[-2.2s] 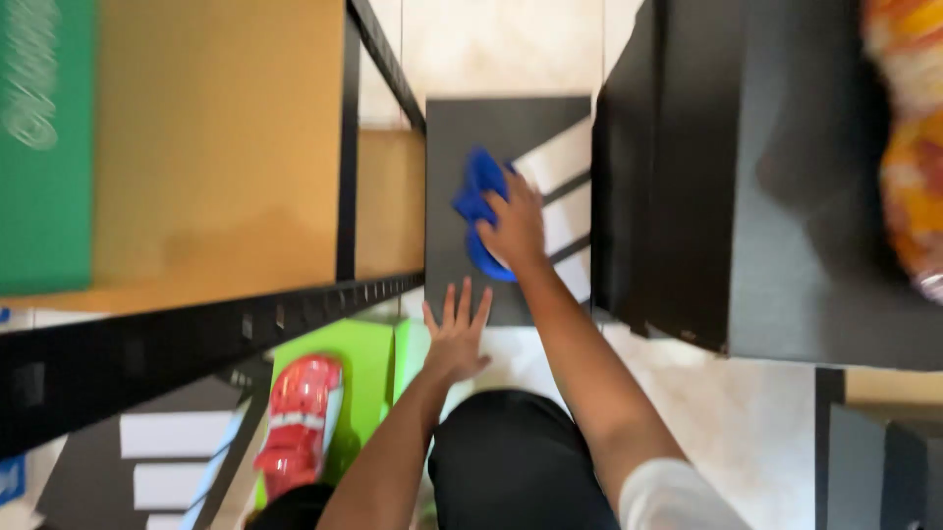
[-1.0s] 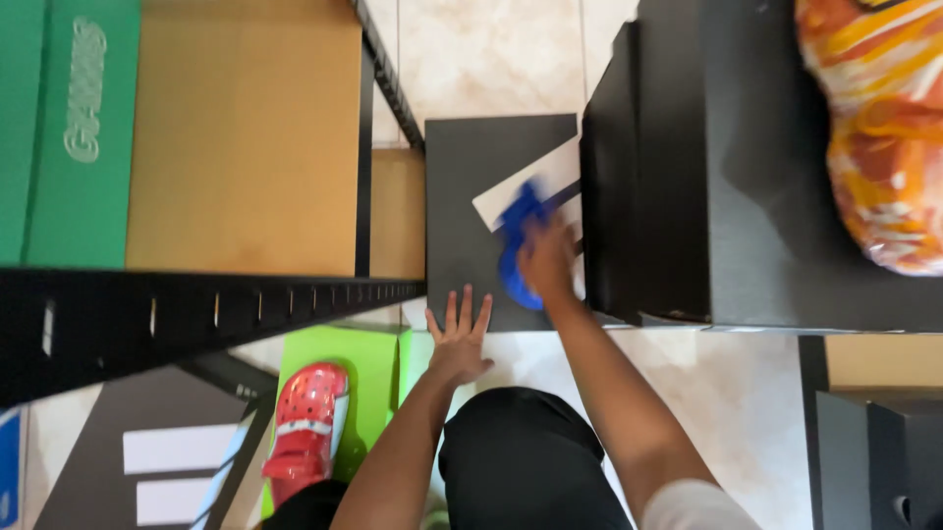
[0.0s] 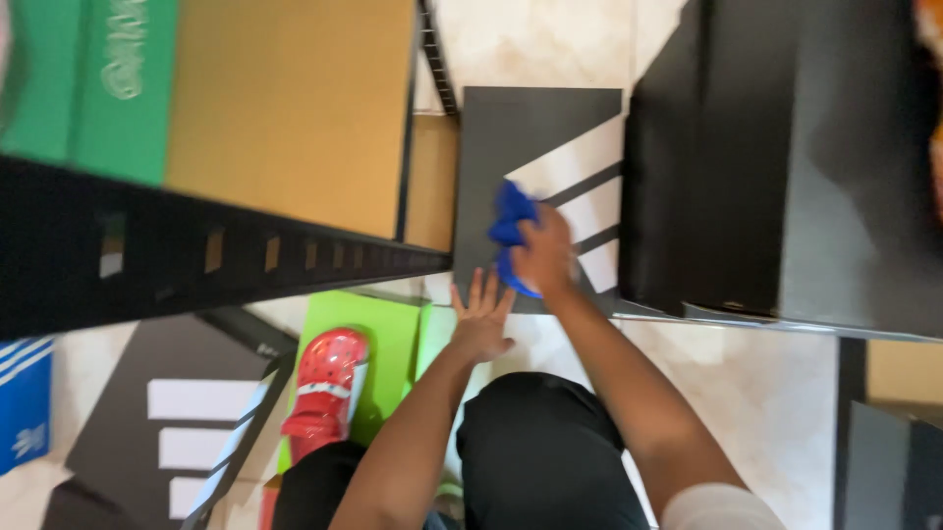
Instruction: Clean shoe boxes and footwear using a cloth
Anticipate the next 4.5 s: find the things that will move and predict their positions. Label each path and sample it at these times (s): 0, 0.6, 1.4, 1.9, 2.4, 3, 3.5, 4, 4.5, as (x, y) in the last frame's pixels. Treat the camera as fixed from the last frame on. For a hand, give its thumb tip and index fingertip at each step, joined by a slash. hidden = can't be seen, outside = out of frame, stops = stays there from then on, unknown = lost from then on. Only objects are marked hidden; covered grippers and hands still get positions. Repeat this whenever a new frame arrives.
blue cleaning cloth: (513, 236) (523, 256) (544, 271) (471, 323) stops
dark gray Adidas shoe box with white stripes: (177, 417) (177, 417) (177, 417) (177, 417) (237, 418) (248, 400) (236, 423) (196, 455) (157, 483)
left hand: (509, 343)/(509, 290) (509, 336)/(508, 272) (512, 322)/(509, 296) (287, 478)/(283, 452) (244, 505)/(223, 524) (263, 479)/(241, 486) (243, 499)/(251, 502) outside outside
right hand: (517, 247)/(520, 225) (528, 273)/(530, 251) (532, 282)/(535, 247) (513, 371)/(522, 354) (238, 410)/(230, 368) (264, 399)/(294, 346) (240, 422)/(269, 366) (226, 443)/(252, 390) (222, 461)/(252, 428)

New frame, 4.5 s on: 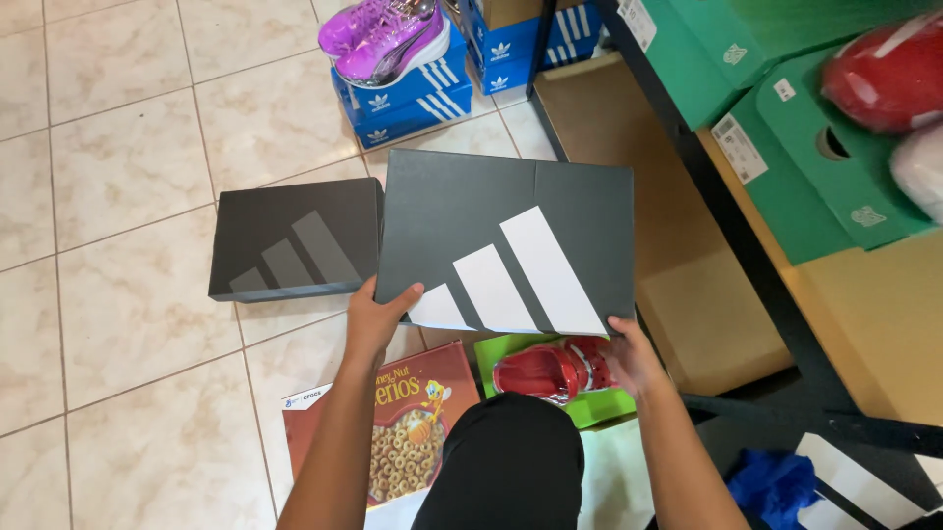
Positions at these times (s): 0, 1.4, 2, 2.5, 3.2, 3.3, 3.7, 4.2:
dark gray Adidas shoe box with white stripes: (508, 243) (525, 337) (521, 360) (513, 364) (529, 456) (552, 495) outside outside
left hand: (426, 288)/(400, 278) (394, 408)/(393, 400) (349, 357)/(359, 342) (346, 374)/(358, 327) unknown
right hand: (613, 321)/(594, 319) (692, 427)/(662, 397) (687, 487)/(673, 428) (713, 411)/(674, 354) outside outside outside outside

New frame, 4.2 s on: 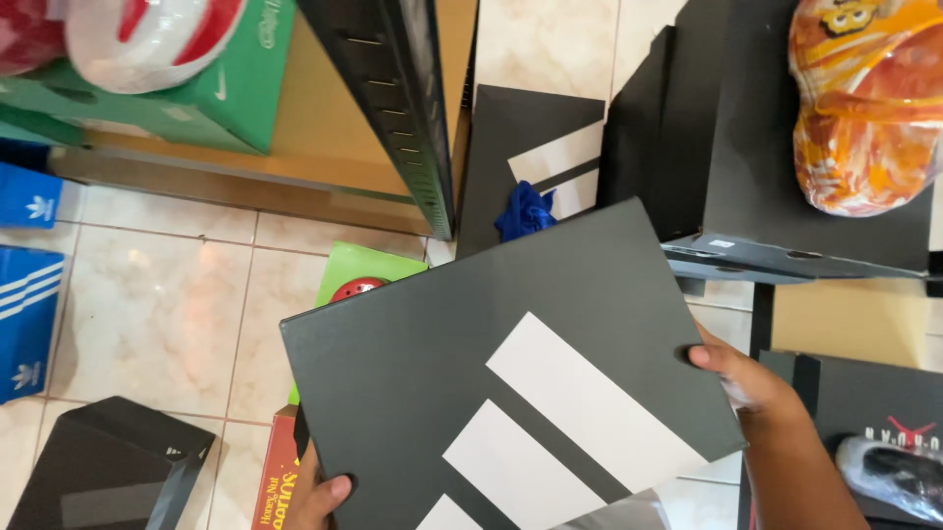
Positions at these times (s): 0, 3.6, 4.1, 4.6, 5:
blue cleaning cloth: (525, 213) (553, 481) (809, 416) (736, 439) (746, 396)
dark gray Adidas shoe box with white stripes: (508, 386) hidden hidden (539, 358) (549, 335)
right hand: (695, 361)/(667, 308) (616, 483)/(574, 470) (751, 437)/(781, 415) (696, 448)/(665, 395) (678, 394)/(660, 360)

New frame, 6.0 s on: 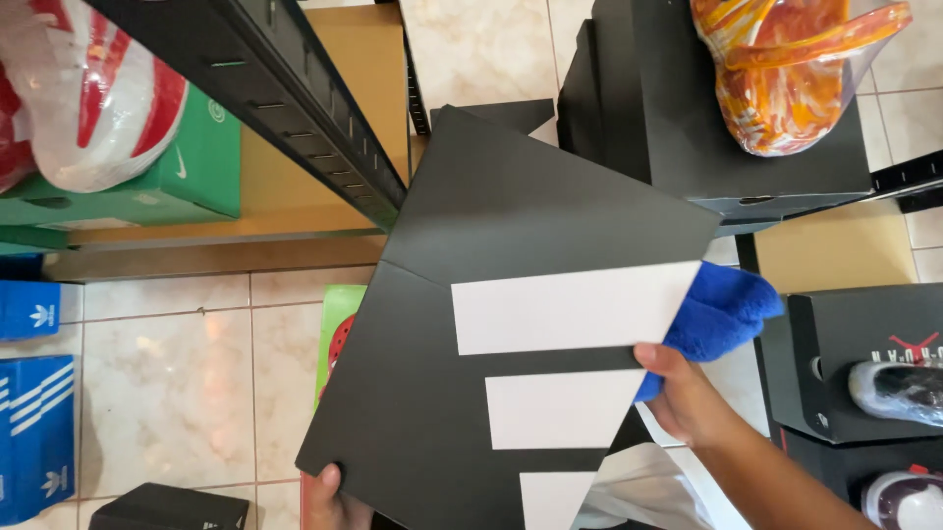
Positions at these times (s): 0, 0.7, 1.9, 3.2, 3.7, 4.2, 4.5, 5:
blue cleaning cloth: (718, 314) (671, 386) (637, 314) (625, 334) (503, 198) (516, 191) (496, 182) (343, 357)
dark gray Adidas shoe box with white stripes: (508, 331) (515, 289) (512, 202) (511, 195) stops
left hand: (335, 472)/(337, 425) (396, 452)/(391, 409) (441, 328)/(421, 321) (457, 302)/(440, 291) (465, 289)/(435, 289) (472, 308)/(448, 295) (392, 348)/(383, 320) (244, 424)/(237, 401)
right hand: (639, 358)/(638, 305) (635, 424)/(624, 394) (596, 330)/(593, 309) (586, 312)/(586, 278) (511, 233)/(520, 188) (518, 217)/(518, 180) (507, 217)/(507, 171) (389, 361)/(342, 330)

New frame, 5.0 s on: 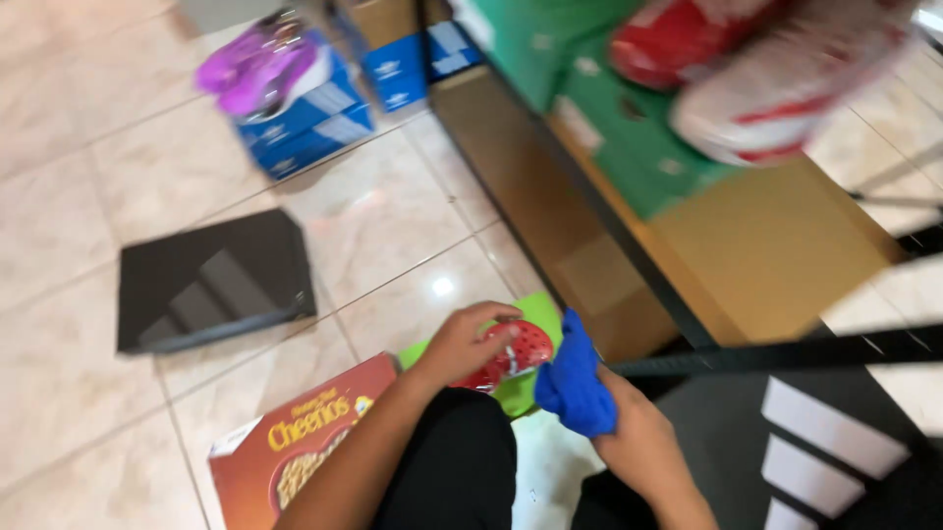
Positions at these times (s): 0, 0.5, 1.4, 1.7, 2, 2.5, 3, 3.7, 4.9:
blue cleaning cloth: (575, 380) (353, 311) (347, 325) (383, 306) (424, 278) (400, 278) (417, 274) (516, 343) (713, 475)
black Adidas shoe box with gray stripes: (215, 281) (215, 281) (253, 295) (316, 307) (340, 305) (330, 297) (336, 293) (303, 318) (414, 434)
left hand: (513, 337)/(518, 319) (269, 311)/(257, 320) (322, 313)/(328, 323) (376, 327)/(375, 331) (284, 334)/(250, 345) (294, 327)/(260, 337) (295, 326)/(288, 339) (126, 403)/(169, 390) outside/(222, 454)
right hand: (597, 424)/(597, 368) (372, 346)/(367, 295) (358, 357)/(353, 321) (380, 324)/(388, 301) (412, 291)/(431, 272) (369, 281)/(402, 281) (396, 280)/(419, 275) (485, 372)/(496, 348) (721, 524)/(669, 419)

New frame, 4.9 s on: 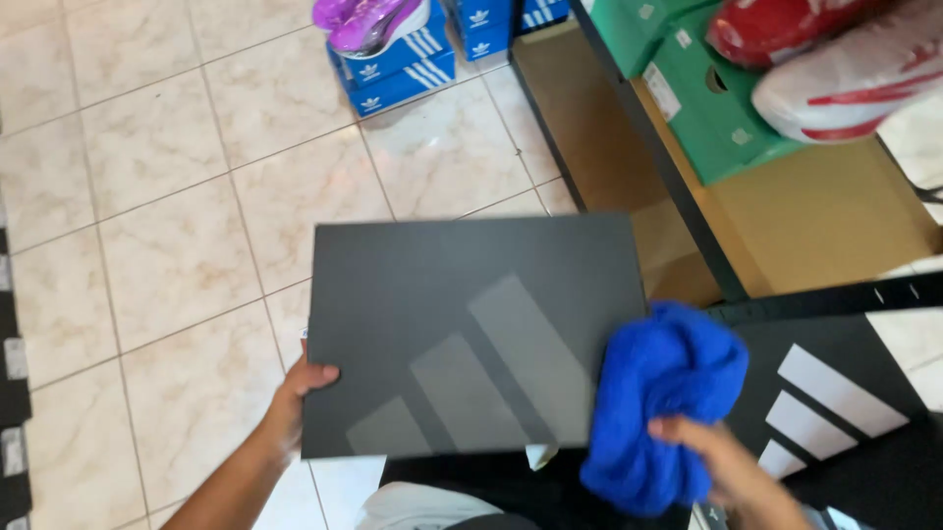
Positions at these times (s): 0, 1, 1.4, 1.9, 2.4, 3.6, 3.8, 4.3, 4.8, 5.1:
blue cleaning cloth: (663, 405) outside outside outside outside outside outside (801, 525) (823, 436) (778, 380)
black Adidas shoe box with gray stripes: (471, 336) (487, 461) (577, 501) (627, 491) (617, 490) (699, 516) (727, 511) (763, 469) (774, 463) (774, 463)
left hand: (333, 369)/(344, 323) (322, 446)/(357, 381) (415, 484)/(447, 433) (464, 470)/(484, 434) (453, 485)/(474, 444) (539, 417)/(551, 397) (561, 427)/(570, 398) (626, 414)/(617, 384) (638, 412)/(630, 376) (644, 416)/(637, 378)
right hand: (656, 428)/(647, 369) outside outside outside outside outside outside (726, 521)/outside (761, 449)/(823, 444) (728, 406)/(755, 374)

